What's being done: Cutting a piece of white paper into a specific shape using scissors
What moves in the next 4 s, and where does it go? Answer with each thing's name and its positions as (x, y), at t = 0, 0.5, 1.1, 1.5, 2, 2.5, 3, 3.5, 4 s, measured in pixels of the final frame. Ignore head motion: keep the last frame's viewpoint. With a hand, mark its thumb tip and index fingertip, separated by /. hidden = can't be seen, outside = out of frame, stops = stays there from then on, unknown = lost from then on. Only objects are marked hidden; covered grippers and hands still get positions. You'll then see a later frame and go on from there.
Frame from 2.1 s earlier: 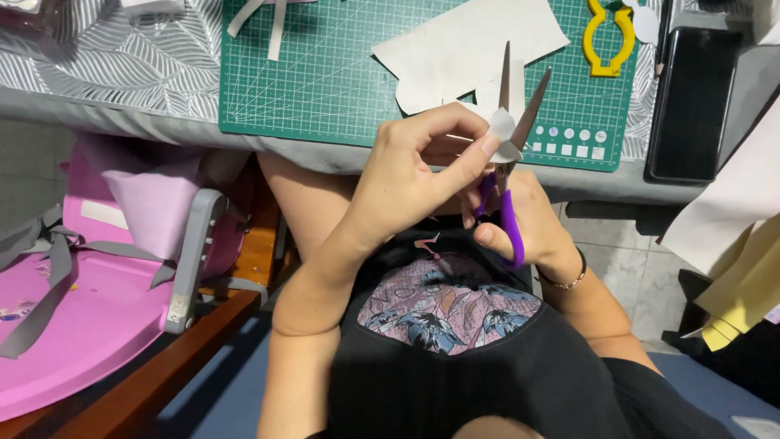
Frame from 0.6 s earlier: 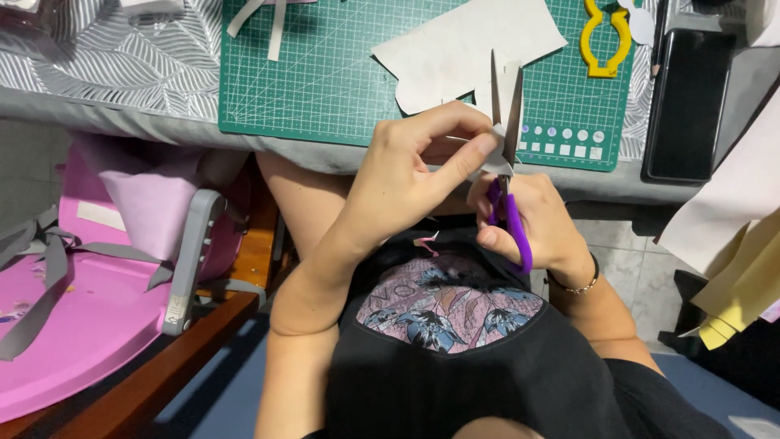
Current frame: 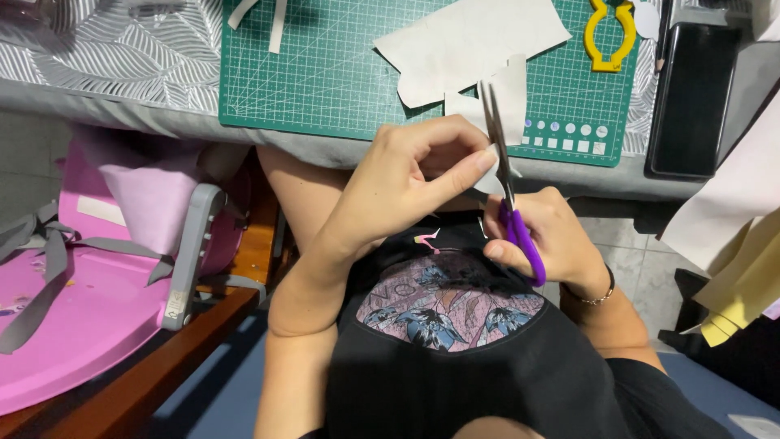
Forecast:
purple-handled scissors: (506, 179) (575, 112) (571, 113) (563, 160) (602, 115) (500, 169) (501, 159) stops
small white paper cutout: (492, 174) (477, 173) (473, 121) (477, 122) (490, 132) (487, 113) (497, 116) (499, 116) (503, 119)
left hand: (492, 158)/(485, 170) (486, 180)/(479, 181) (465, 130)/(463, 134) (469, 132)/(464, 132) (486, 145)/(491, 134) (484, 128)/(484, 129) (492, 132)/(485, 137) (495, 133)/(488, 138) (501, 139)/(492, 145)
right hand: (485, 249)/(502, 242) (494, 163)/(504, 166) (509, 151)/(511, 160) (503, 186)/(515, 193) (502, 150)/(534, 149) (475, 239)/(475, 213) (473, 234)/(477, 207) (473, 228)/(480, 210) (477, 228)/(475, 214)

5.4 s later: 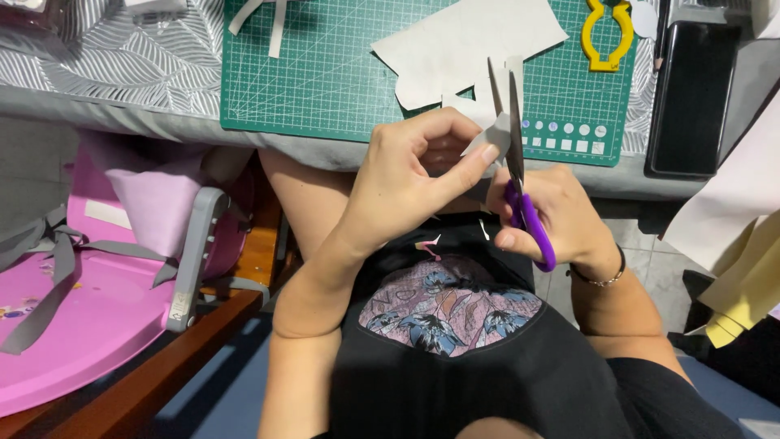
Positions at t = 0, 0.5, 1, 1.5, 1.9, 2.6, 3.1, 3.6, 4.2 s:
purple-handled scissors: (516, 168) (524, 172) (520, 173) (498, 168) (491, 175) (546, 142) (581, 144) (607, 146) (602, 145)
small white paper cutout: (494, 139) (493, 149) (491, 154) (496, 151) (488, 158) (442, 149) (497, 13) hidden hidden
left hand: (494, 155)/(481, 160) (494, 160)/(484, 161) (498, 154)/(489, 145) (488, 142)/(486, 143) (481, 149)/(476, 154) (436, 140)/(436, 138) (499, 9)/(478, 28) (507, 9)/(484, 4) (464, 154)/(449, 100)
right hand: (493, 240)/(506, 220) (510, 246)/(525, 224) (506, 241)/(526, 223) (467, 228)/(479, 218) (458, 231)/(474, 226) (501, 180)/(513, 186) (521, 176)/(536, 185) (543, 172)/(555, 183) (538, 168)/(551, 179)

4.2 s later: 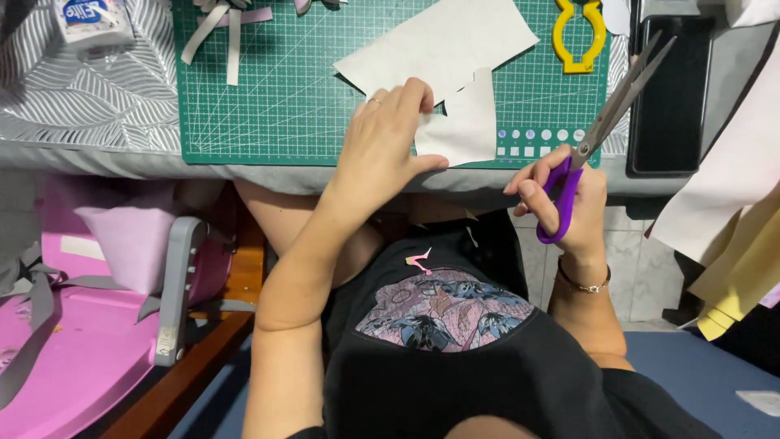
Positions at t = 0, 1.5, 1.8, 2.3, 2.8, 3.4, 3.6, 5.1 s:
purple-handled scissors: (584, 150) (567, 92) (617, 58) (628, 76) (492, 172) (488, 154) stops
notched white paper sheet: (461, 126) (474, 92) (493, 75) (479, 83) (472, 75) (480, 65) (483, 65) (497, 117)
left hand: (445, 164)/(424, 113) (446, 98)/(427, 103) (453, 118)/(440, 99) (456, 119)/(415, 140) (460, 114)/(432, 128) (465, 117)/(415, 139) (466, 121)/(414, 140) (463, 118)/(449, 135)
right hand: (521, 176)/(534, 186) (495, 132)/(526, 128) (523, 93)/(566, 94) (550, 104)/(550, 121) (471, 242)/(479, 220) (459, 224)/(471, 202) (459, 221)/(474, 203) (469, 232)/(476, 206)

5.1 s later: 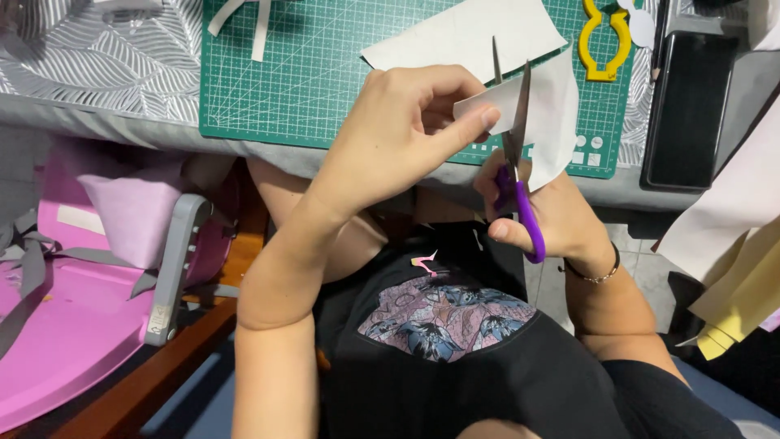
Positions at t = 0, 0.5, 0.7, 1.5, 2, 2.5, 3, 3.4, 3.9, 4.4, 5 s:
notched white paper sheet: (536, 112) (532, 113) (531, 113) (534, 115) (548, 116) (545, 114) (537, 114) (546, 114) (539, 129) (546, 138) (489, 93)
left hand: (495, 114)/(478, 131) (492, 114)/(476, 131) (490, 115)/(473, 132) (490, 121)/(483, 133) (508, 120)/(496, 137) (501, 127)/(505, 129) (493, 123)/(493, 130) (497, 120)/(498, 131) (497, 123)/(495, 140) (492, 131)/(487, 146) (502, 118)/(491, 140)
right hand: (487, 231)/(491, 208) (475, 230)/(490, 200) (476, 228)/(490, 200) (475, 222)/(495, 206) (476, 223)/(478, 200) (474, 222)/(468, 198) (474, 217)/(480, 207) (477, 218)/(485, 205) (484, 226)/(488, 204) (495, 231)/(500, 212) (470, 199)/(486, 203)

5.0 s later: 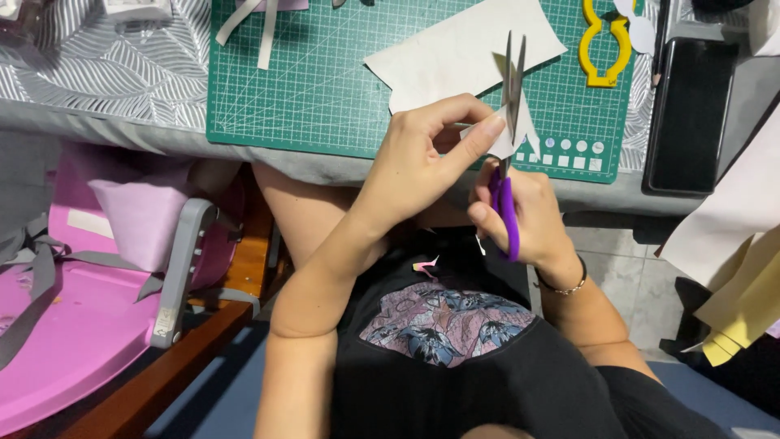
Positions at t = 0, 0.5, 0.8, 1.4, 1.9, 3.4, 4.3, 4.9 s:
purple-handled scissors: (507, 151) (571, 99) (559, 95) (531, 131) (495, 166) (502, 173) (507, 180) (509, 177)
small white paper cutout: (489, 134) (459, 129) (476, 118) (479, 106) (487, 106) (488, 130) (489, 138) (496, 145)
left hand: (500, 125)/(489, 147) (479, 138)/(459, 138) (473, 128)/(457, 97) (480, 130)/(472, 134) (485, 129)/(474, 138) (488, 148)/(488, 152) (483, 161)/(483, 159) (481, 146)/(480, 150)
right hand: (470, 205)/(486, 209) (495, 140)/(499, 136) (488, 136)/(495, 141) (488, 188)/(489, 186) (466, 237)/(463, 217) (477, 244)/(489, 222) (485, 252)/(506, 231) (486, 252)/(498, 227)

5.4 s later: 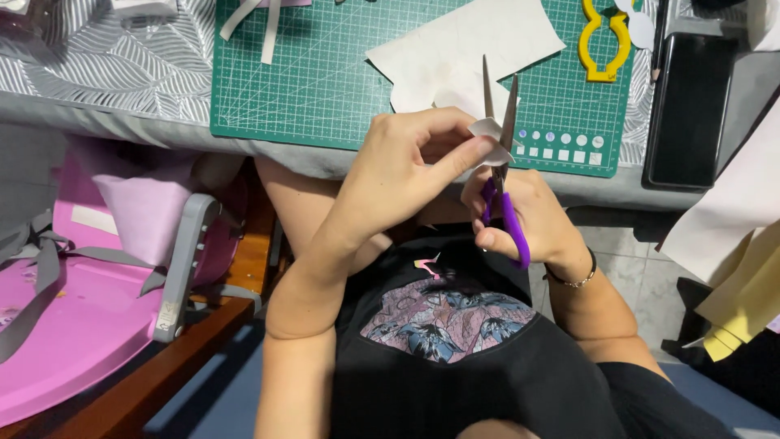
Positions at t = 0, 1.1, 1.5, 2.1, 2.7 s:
purple-handled scissors: (500, 169) (508, 185) (511, 198) (576, 129) (560, 129)
small white paper cutout: (492, 141) (498, 165) (498, 178) (485, 186) (482, 143)
left hand: (490, 144)/(489, 154) (497, 162)/(483, 179) (499, 178)/(477, 194) (487, 186)/(482, 184) (478, 147)/(477, 149)
right hand: (475, 239)/(481, 219) (484, 249)/(502, 235) (486, 260)/(504, 249) (496, 162)/(499, 170) (506, 176)/(503, 174)

